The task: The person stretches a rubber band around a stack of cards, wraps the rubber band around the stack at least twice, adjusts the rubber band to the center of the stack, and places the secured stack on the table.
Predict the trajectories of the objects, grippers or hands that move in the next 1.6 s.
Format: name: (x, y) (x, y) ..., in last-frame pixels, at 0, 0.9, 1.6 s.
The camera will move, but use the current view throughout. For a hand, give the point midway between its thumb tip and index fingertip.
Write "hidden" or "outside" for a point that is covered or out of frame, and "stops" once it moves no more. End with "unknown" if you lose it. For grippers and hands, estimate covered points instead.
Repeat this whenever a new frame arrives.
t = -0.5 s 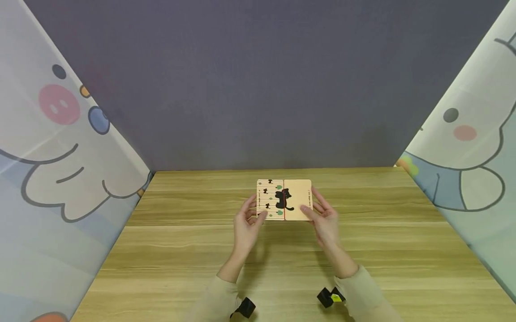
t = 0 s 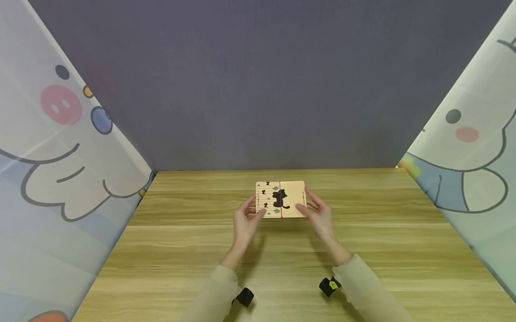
right hand: (305, 200) (300, 205) (297, 212)

